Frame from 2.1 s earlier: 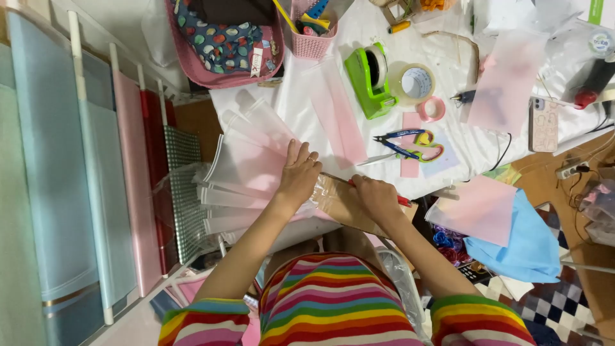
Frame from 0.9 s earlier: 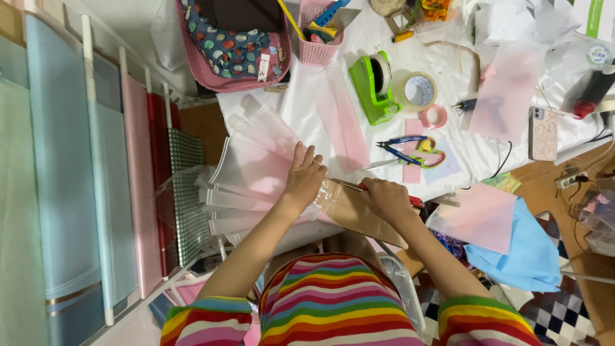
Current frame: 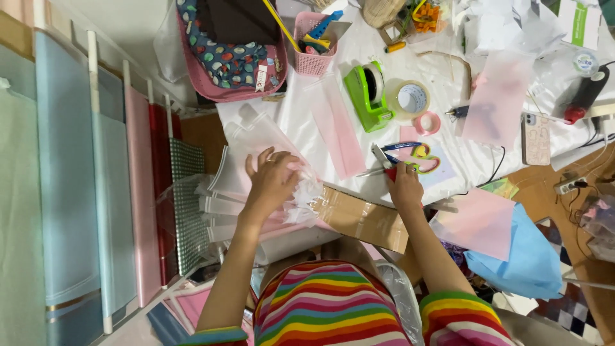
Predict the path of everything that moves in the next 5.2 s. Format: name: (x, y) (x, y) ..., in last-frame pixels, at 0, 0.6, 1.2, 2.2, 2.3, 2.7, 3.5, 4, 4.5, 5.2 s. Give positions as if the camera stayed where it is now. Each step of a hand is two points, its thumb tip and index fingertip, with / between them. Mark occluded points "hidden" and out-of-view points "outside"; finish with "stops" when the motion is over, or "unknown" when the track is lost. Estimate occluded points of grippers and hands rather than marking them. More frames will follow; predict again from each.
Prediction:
red utility knife: (392, 175) (408, 184) stops
folded translucent pink wrapping sheet: (337, 132) (337, 132) (337, 132) (329, 160) (332, 165) (363, 155) (389, 127) (437, 94) (422, 108) (417, 110)
left hand: (298, 174)/(298, 163) (325, 184)/(331, 179) (318, 168)/(317, 160) (338, 135)/(328, 146) (337, 139)/(333, 141) (365, 134)/(347, 145) (409, 90)/(395, 96) (464, 151)/(438, 136) (453, 149)/(455, 138) (455, 151)/(462, 143)
right hand: (391, 178)/(398, 169) (317, 206)/(326, 183) (336, 191)/(336, 172) (361, 195)/(349, 177) (356, 204)/(345, 181) (368, 182)/(373, 185) (415, 175)/(406, 176) (450, 163)/(454, 161) (447, 175)/(462, 174) (462, 167)/(464, 167)

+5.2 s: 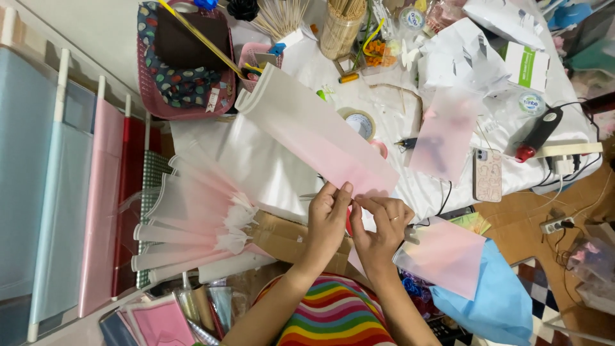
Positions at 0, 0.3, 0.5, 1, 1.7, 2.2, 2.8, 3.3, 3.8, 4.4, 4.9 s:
pink pleated bouquet wrap on cardboard base: (235, 221) (235, 221) (235, 221) (235, 221) (235, 221) (235, 221) (235, 221) (235, 221) (235, 221) (244, 214) (256, 211)
folded translucent pink wrapping sheet: (317, 142) (301, 135) (308, 128) (304, 147) (348, 185) (297, 163) (296, 196) (253, 215) (265, 180) (265, 165) (252, 158)
left hand: (347, 184)/(359, 177) (336, 187)/(347, 175) (346, 188)/(359, 180) (325, 219)/(343, 214) (347, 250)/(362, 250) (289, 231)/(296, 227) (319, 228)/(325, 224) (285, 232)/(264, 224) (296, 226)/(281, 207) (254, 248)/(241, 260) (258, 227)/(239, 250)
right hand: (357, 200)/(356, 201) (349, 200)/(348, 203) (355, 205)/(354, 210) (336, 230)/(331, 237) (368, 293)/(364, 293) (320, 240)/(326, 222) (330, 227)/(331, 228) (339, 236)/(332, 226) (294, 236)/(294, 203) (296, 188)/(293, 183) (276, 193)/(279, 189)

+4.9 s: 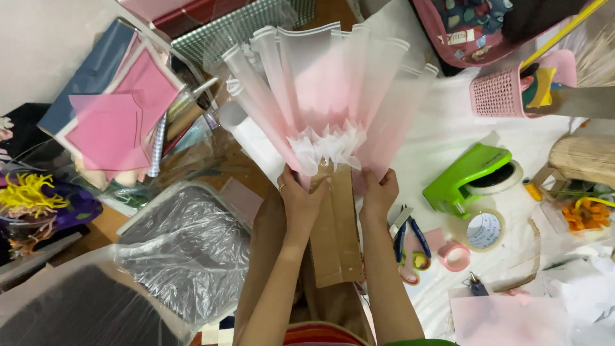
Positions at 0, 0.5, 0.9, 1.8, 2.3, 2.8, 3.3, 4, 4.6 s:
pink pleated bouquet wrap on cardboard base: (327, 149) (336, 150) (338, 146) (340, 147) (340, 147) (341, 148) (341, 150) (336, 150) (334, 152)
folded translucent pink wrapping sheet: (396, 123) (394, 119) (393, 119) (387, 111) stops
left hand: (332, 179)/(290, 164) (339, 183)/(297, 165) (342, 178)/(297, 162) (341, 180)/(301, 164) (342, 179)/(302, 163) (347, 181)/(307, 165) (347, 179)/(306, 170) (344, 182)/(306, 173) (341, 181)/(305, 174)
right hand: (367, 171)/(372, 171) (361, 172)/(364, 173) (357, 167)/(359, 172) (358, 171)/(363, 171) (357, 170)/(361, 171) (364, 171)/(366, 176) (359, 175)/(360, 179) (358, 180)/(358, 180) (352, 181)/(351, 182)

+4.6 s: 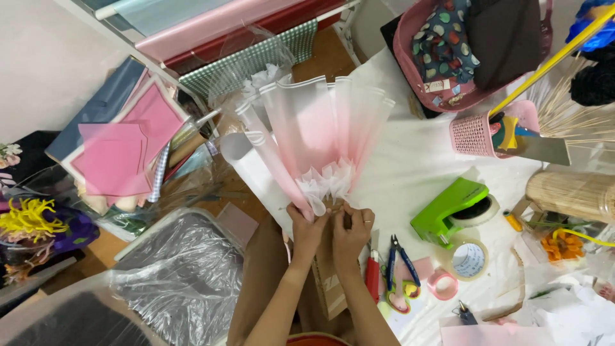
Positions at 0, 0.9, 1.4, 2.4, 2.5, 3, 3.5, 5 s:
pink pleated bouquet wrap on cardboard base: (327, 183) (322, 178) (322, 181) (315, 195) (316, 191) stops
red utility knife: (373, 272) (373, 272) (373, 272) (327, 259) (327, 256) (323, 250) (321, 253) (320, 261)
folded translucent pink wrapping sheet: (373, 142) (384, 155) (371, 186) stops
left hand: (333, 209)/(301, 201) (316, 208)/(282, 181) (288, 236)/(279, 222) (298, 224)/(300, 219) (303, 216)/(301, 215) (300, 210)/(299, 212) (298, 214)/(299, 215) (294, 209)/(294, 210)
right hand: (343, 208)/(343, 210) (332, 222)/(337, 211) (394, 223)/(397, 220) (321, 260)/(319, 264) (321, 261)/(321, 263) (321, 253)/(324, 259) stops

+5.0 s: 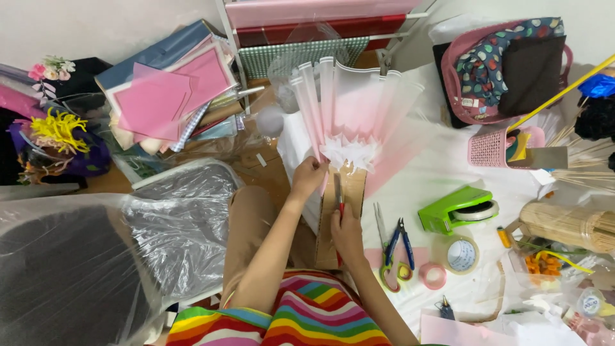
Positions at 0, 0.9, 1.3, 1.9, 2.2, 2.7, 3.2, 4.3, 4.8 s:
pink pleated bouquet wrap on cardboard base: (348, 154) (350, 155) (350, 155) (378, 151) (375, 147) (375, 152) (374, 149) (470, 173) (458, 163)
red utility knife: (340, 210) (395, 206) (395, 206) (395, 206) (395, 206) (395, 206) (395, 206) (395, 206) hidden
folded translucent pink wrapping sheet: hidden (309, 133) (306, 137) (351, 146) (342, 157) (341, 157) (325, 142) (388, 163) (360, 188)
left hand: (325, 165)/(322, 170) (319, 158)/(313, 157) (314, 153)/(306, 155) (355, 158)/(349, 149) (352, 163)/(352, 149) (328, 156)/(337, 156) (301, 137)/(309, 136) (358, 165)/(359, 165) (339, 162)/(339, 143)
right hand: (340, 211)/(338, 218) (326, 189)/(371, 173) (329, 190)/(378, 166) (351, 192)/(399, 167) (346, 188)/(400, 159) (349, 191)/(409, 162) (358, 192)/(401, 169) (434, 220)/(472, 197) (421, 208)/(463, 185)

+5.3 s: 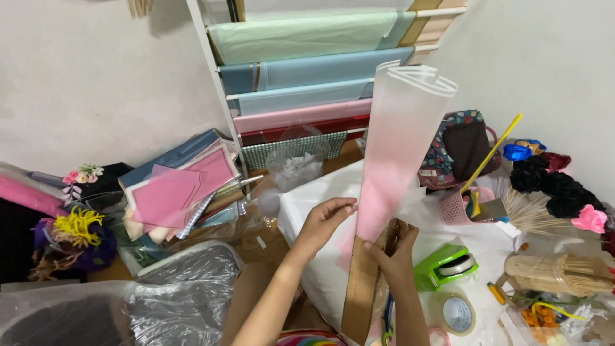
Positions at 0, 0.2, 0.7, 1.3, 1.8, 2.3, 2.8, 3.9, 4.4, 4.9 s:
pink pleated bouquet wrap on cardboard base: (381, 204) (375, 198) (360, 191) (379, 194) (377, 197) (379, 205) (373, 205) (370, 189) (351, 191) (346, 188)
left hand: (351, 209)/(357, 201) (344, 210)/(346, 205) (321, 200)/(319, 200) (323, 212)/(319, 213) (333, 212)/(324, 215) (325, 214)/(327, 211) (327, 225)/(319, 224) (350, 225)/(349, 224) (350, 225)/(348, 226) (332, 223)/(320, 205)
right hand: (368, 244)/(397, 227) (365, 241)/(396, 220) (354, 232)/(381, 216) (373, 236)/(402, 210) (368, 239)/(399, 222) (365, 246)/(404, 219) (360, 247)/(398, 222) (350, 228)/(387, 211) (348, 211)/(360, 209) (309, 241)/(353, 223)

